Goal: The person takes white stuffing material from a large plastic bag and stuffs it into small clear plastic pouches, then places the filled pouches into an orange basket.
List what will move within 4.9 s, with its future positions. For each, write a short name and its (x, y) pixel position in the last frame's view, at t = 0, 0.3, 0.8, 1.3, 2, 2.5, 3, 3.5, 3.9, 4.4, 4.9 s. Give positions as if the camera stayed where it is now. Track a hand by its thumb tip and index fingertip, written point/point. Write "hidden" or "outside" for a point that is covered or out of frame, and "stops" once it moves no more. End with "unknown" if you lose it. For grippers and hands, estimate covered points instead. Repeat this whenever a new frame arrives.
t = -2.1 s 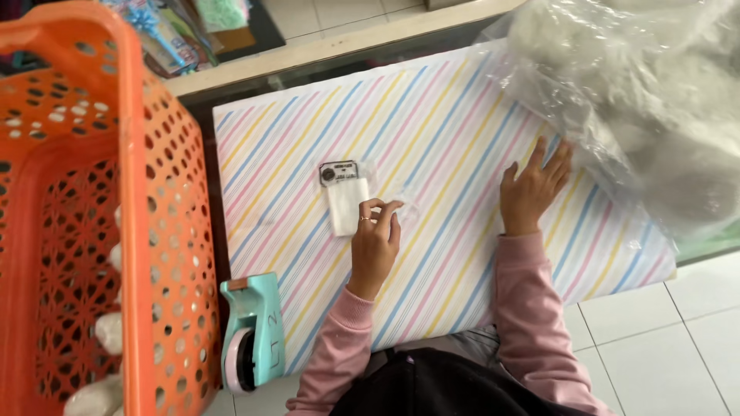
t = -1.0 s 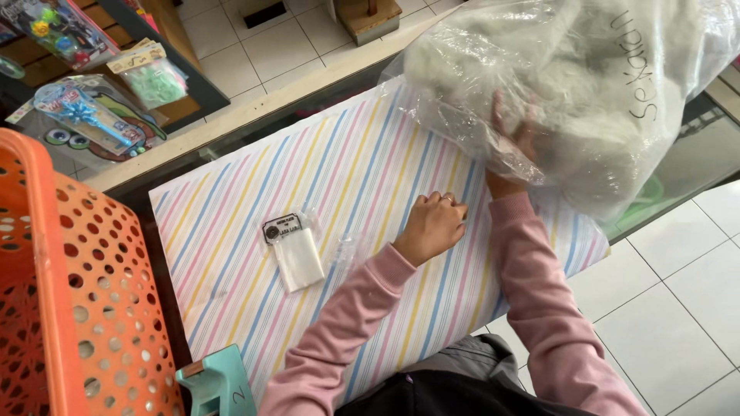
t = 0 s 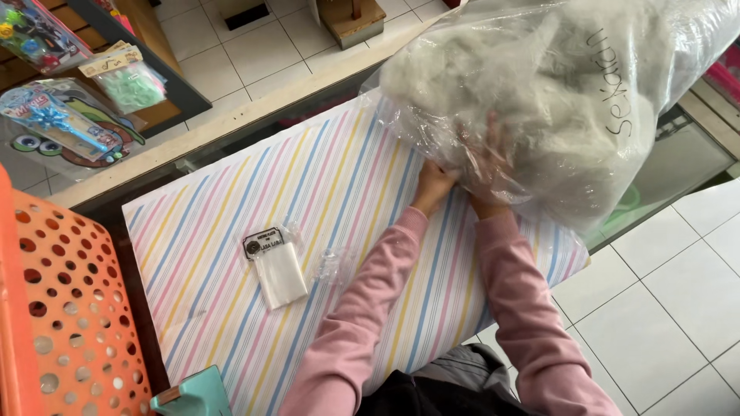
wad of white stuffing: hidden hidden (454, 178) (441, 194) (455, 212) (477, 238) (410, 203) (335, 235) (343, 221) (343, 224) (331, 232)
left hand: (470, 171)/(459, 164) (428, 142)/(434, 151) (436, 144)/(441, 152) (445, 158)/(450, 168) (467, 166)/(466, 170) (462, 201)/(459, 179) (392, 219)/(387, 177) (335, 232)/(322, 212) (339, 254)/(336, 231) (329, 257)/(323, 254) (329, 249)/(319, 247)
right hand: (448, 144)/(460, 117) (452, 177)/(453, 154) (456, 204)/(449, 189) (462, 187)/(463, 185) (456, 224)/(462, 224) (453, 253)/(461, 231) (368, 243)/(370, 201) (360, 234)/(362, 197) (360, 214)/(358, 199) (356, 237)/(363, 207) (357, 253)/(343, 235)

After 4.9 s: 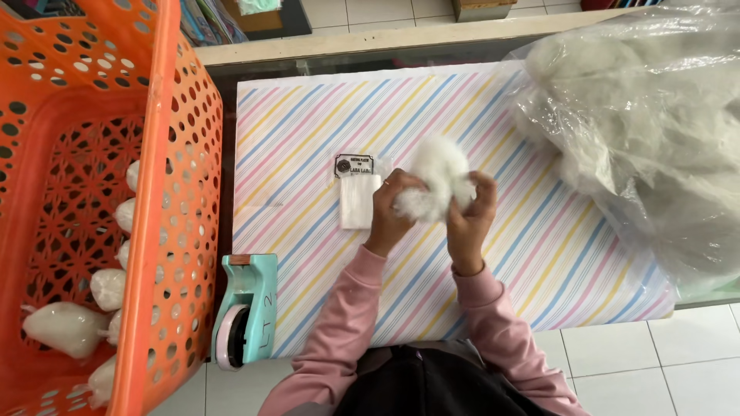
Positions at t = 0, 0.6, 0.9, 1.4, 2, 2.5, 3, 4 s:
wad of white stuffing: (436, 179) (444, 163) (454, 209) (439, 206) (432, 213) (412, 193) (436, 194) (427, 191)
left hand: (428, 194)/(422, 187) (450, 215)/(455, 197) (459, 236)/(464, 200) (437, 231)/(443, 186) (419, 229)/(434, 191) (406, 172)/(418, 166) (420, 210)/(422, 163) (418, 203)/(412, 159)
right hand: (448, 210)/(445, 187) (468, 185)/(477, 178) (463, 207)/(468, 200) (443, 215)/(446, 185) (443, 216)/(445, 206) (404, 231)/(415, 187) (452, 206)/(467, 190) (425, 232)/(441, 190)

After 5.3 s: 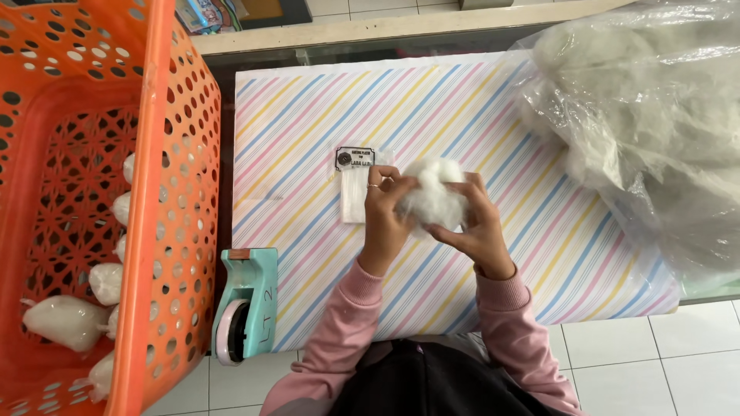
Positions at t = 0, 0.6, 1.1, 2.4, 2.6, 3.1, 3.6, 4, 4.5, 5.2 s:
wad of white stuffing: (434, 195) (440, 193) (443, 206) (424, 205) (431, 202) (459, 225) (438, 217) (452, 208) (434, 213) (451, 220)
small clear plastic pouch: hidden hidden hidden hidden hidden (417, 197) (426, 183) (438, 184) (415, 192) (438, 197)
left hand: (413, 204)/(416, 186) (444, 233)/(436, 176) (429, 211)/(444, 202) (424, 199)/(429, 184) (435, 203)/(435, 178) (409, 195)/(413, 194) (421, 197)/(432, 181) (428, 213)/(435, 188) (407, 198)/(407, 185) (422, 221)/(423, 225)
right hand: (421, 225)/(442, 187) (448, 199)/(462, 200) (440, 208)/(461, 189) (419, 227)/(435, 189) (439, 211)/(453, 190) (428, 227)/(439, 209) (438, 213)/(443, 201) (466, 201)/(468, 195) (427, 216)/(439, 191) (439, 217)/(436, 194)

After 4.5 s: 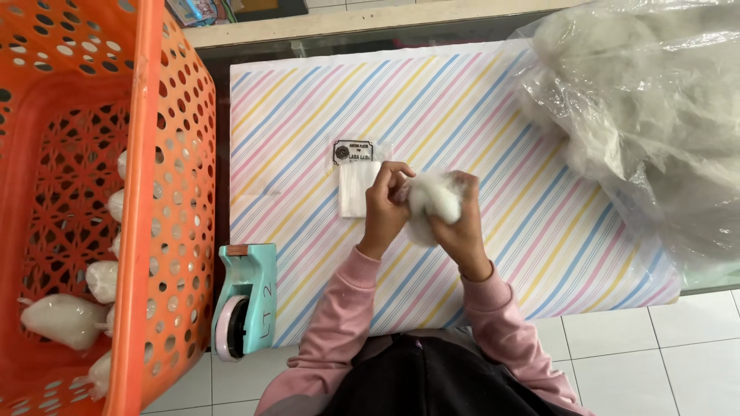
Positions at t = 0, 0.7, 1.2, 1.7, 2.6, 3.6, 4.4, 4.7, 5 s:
wad of white stuffing: (434, 206) (451, 213) (447, 212) (446, 207) (419, 209) (419, 208) (432, 209) (439, 200) (432, 197)
small clear plastic pouch: (414, 185) (438, 190) (419, 179) hidden hidden hidden hidden (409, 180) (392, 165)
left hand: (406, 191)/(406, 178) (421, 214)/(422, 218) (423, 199)/(426, 181) (419, 223)/(435, 189) (407, 185)/(406, 182) (411, 188)/(412, 170) (417, 189)/(425, 180) (403, 179)/(396, 167) (392, 179)/(374, 162)
right hand: (426, 209)/(439, 183) (439, 210)/(436, 186) (443, 199)/(450, 178) (446, 193)/(454, 184) (436, 208)/(421, 187) (431, 202)/(436, 186) (446, 193)/(460, 172) (447, 186)/(460, 169) (449, 204)/(447, 171)

